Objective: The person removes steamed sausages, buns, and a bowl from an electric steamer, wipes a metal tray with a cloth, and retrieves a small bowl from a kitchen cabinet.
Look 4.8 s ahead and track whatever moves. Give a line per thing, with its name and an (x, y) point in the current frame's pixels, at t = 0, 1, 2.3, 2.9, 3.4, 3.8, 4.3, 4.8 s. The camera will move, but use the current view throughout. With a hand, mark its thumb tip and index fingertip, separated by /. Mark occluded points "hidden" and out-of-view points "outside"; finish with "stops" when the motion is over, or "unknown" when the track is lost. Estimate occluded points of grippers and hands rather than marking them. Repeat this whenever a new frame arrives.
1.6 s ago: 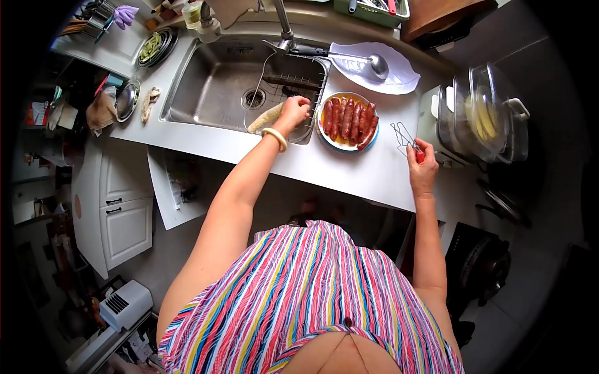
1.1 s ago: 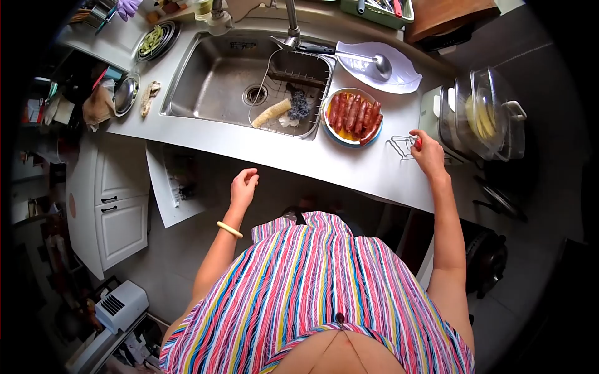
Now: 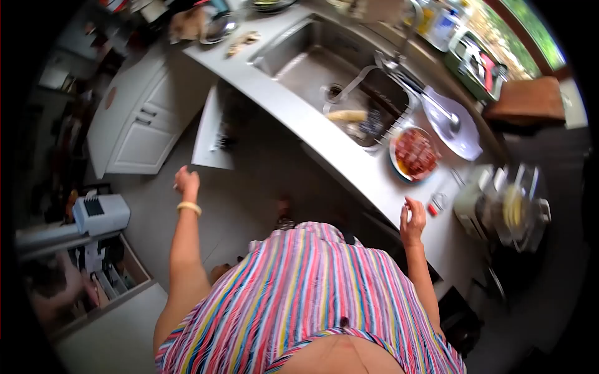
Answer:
white cabinet door with a patch on its inner side: (215, 129) (246, 118) hidden hidden hidden hidden hidden hidden
wooden cutting board: (526, 101) (526, 101) (535, 83) (534, 79) (535, 81) (543, 92) (510, 69) (510, 69)
round woven bamboo tray: hidden hidden (544, 102) (528, 98) (529, 101) (529, 101) hidden hidden
rectangular metal tray with dark rim: hidden hidden (543, 119) (534, 105) (559, 121) hidden (517, 92) (246, 92)
left hand: (194, 173)/(188, 167) (250, 151)/(252, 149) (545, 101)/(554, 78) (545, 99)/(552, 75) (545, 100)/(552, 76) (551, 113)/(547, 93) (444, 101)/(457, 114) (195, 103)/(198, 107)
right hand: (406, 208)/(407, 199) (516, 134)/(518, 131) (565, 99)/(565, 101) (552, 74)/(549, 72) unknown

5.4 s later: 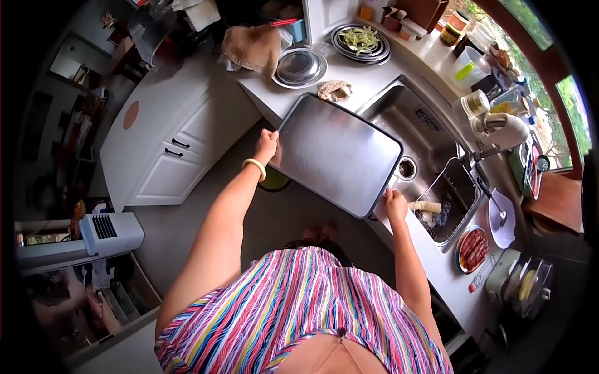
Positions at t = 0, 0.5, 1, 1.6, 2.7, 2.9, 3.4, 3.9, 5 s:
white paneled cabinet door with black handle: (167, 178) (167, 178) (162, 182) (170, 201) (170, 235) stops
left hand: (277, 131)/(271, 135) (234, 143)/(238, 152) (171, 156)/(172, 155) (182, 201)/(183, 202) (170, 154)/(171, 152) (170, 162)/(171, 162) (159, 154)/(162, 155) (161, 158)/(163, 157) (149, 160)/(150, 158)
right hand: (388, 188)/(388, 199) (398, 175)/(400, 176) (225, 178)/(231, 187) (198, 192)/(202, 196) (194, 153)/(195, 150) (179, 148)/(180, 141) (182, 162)/(182, 159) (170, 153)/(172, 148) (173, 156)/(175, 150)

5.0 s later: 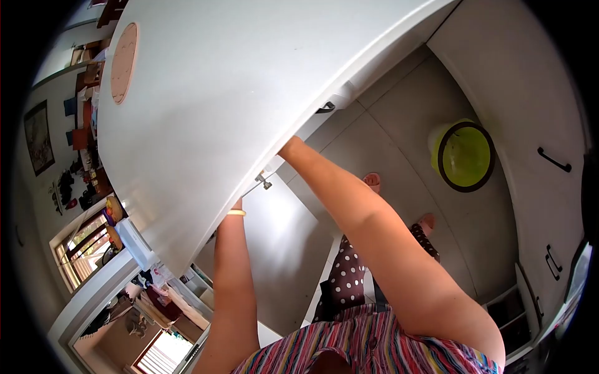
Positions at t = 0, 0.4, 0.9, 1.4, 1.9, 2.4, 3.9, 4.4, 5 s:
white paneled cabinet door with black handle: (284, 248) (284, 248) (284, 248) (284, 248) (266, 244) (275, 245) hidden hidden hidden
small blue and white patterned bowl: hidden (324, 157) (384, 172) (446, 256) outside hidden hidden hidden hidden
left hand: (208, 157)/(208, 147) (223, 121)/(224, 117) (236, 104)/(236, 103) (263, 189)/(259, 186) (291, 305)/(283, 300) (337, 304)/(341, 300) unknown
right hand: (262, 123)/(264, 107) (342, 171)/(339, 162) (401, 191)/(395, 187) (453, 284)/(447, 270) outside unknown

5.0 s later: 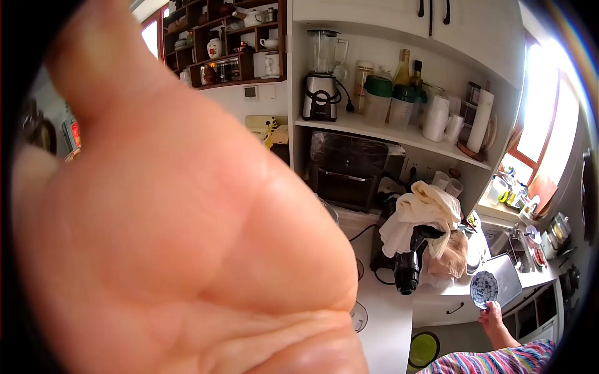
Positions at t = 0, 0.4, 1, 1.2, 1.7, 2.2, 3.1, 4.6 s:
left hand: (124, 176)/(116, 124) (137, 189)/(128, 146) (127, 227)/(116, 191) (127, 230)/(115, 196) (138, 233)/(124, 202) (157, 237)/(142, 209) (241, 172)/(219, 110) (174, 256)/(142, 241)

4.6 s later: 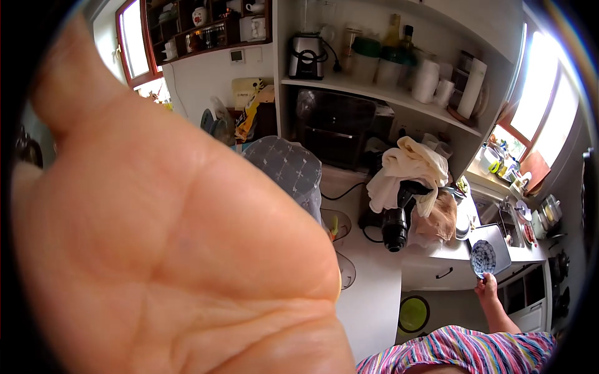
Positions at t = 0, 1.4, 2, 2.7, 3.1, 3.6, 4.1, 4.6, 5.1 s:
small blue and white patterned bowl: (483, 259) (532, 298) (541, 303) (533, 265) (527, 241) (513, 224) (470, 208) stops
crumpled stained beige rag: hidden (472, 221) (472, 221) (472, 221) (472, 221) (471, 217) (478, 220) (487, 212) (490, 241)
right hand: (485, 273)/(486, 277) (525, 309)/(523, 312) (537, 313)/(536, 315) (533, 272)/(532, 272) (529, 247)/(528, 248) (515, 229)/(514, 231) (473, 214)/(472, 214) (530, 184)/(529, 181) (537, 177)/(534, 175)

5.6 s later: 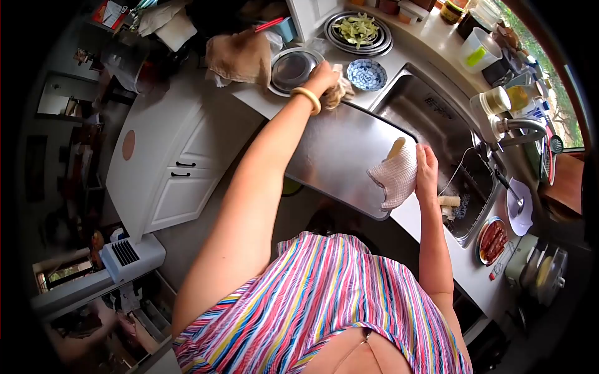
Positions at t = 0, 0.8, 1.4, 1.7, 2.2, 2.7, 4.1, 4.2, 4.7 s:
white textured dishcloth: (395, 174) (315, 117) (372, 137) (303, 129) (341, 196) (427, 126) (399, 141) (400, 150) (360, 126)
left hand: (334, 71)/(328, 66) (279, 145)/(282, 151) (278, 144)/(282, 151) (264, 140)/(280, 146) (277, 140)/(281, 147) (280, 142)/(281, 146) (277, 142)/(279, 152) stops
right hand: (418, 146)/(410, 148) (319, 128)/(315, 110) (367, 151)/(375, 134) (302, 144)/(296, 126) (356, 212)/(347, 198) (425, 143)/(424, 133) (407, 157)/(402, 141) (408, 169)/(404, 153) (359, 150)/(357, 132)

